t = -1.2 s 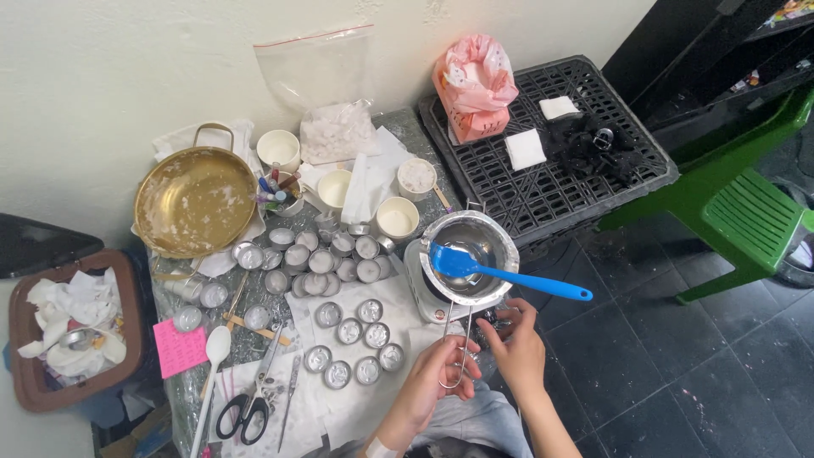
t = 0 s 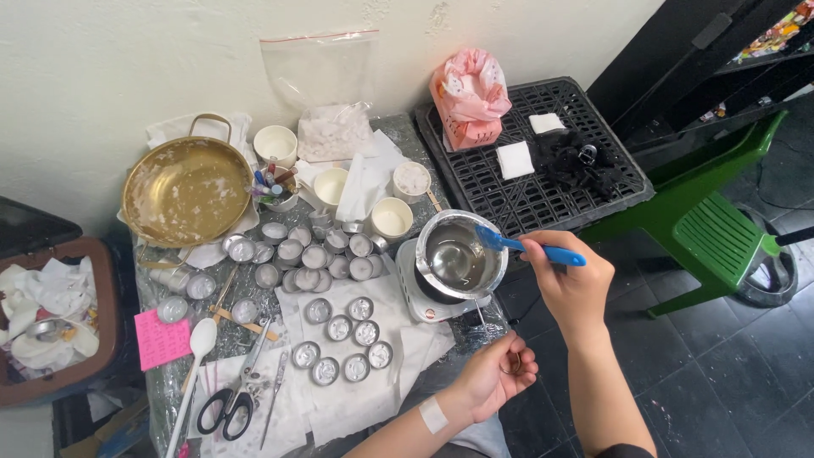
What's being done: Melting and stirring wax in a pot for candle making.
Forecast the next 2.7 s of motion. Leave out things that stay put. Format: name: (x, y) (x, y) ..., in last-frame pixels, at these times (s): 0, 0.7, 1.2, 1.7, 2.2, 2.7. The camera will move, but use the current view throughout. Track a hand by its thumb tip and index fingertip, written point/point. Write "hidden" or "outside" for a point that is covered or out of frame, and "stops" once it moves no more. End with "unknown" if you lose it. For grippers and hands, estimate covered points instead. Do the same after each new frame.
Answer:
blue silicone spatula: (528, 247) (514, 235) (497, 261) (514, 240) (492, 257) (510, 227)
left hand: (511, 333)/(510, 352) (509, 328)/(505, 358) (507, 329)/(504, 357) (500, 330)/(497, 362) stops
right hand: (528, 237)/(530, 234) (510, 221)/(517, 223) (492, 247)/(499, 248) (507, 227)/(515, 227) (488, 244)/(494, 243) (504, 216)/(512, 214)

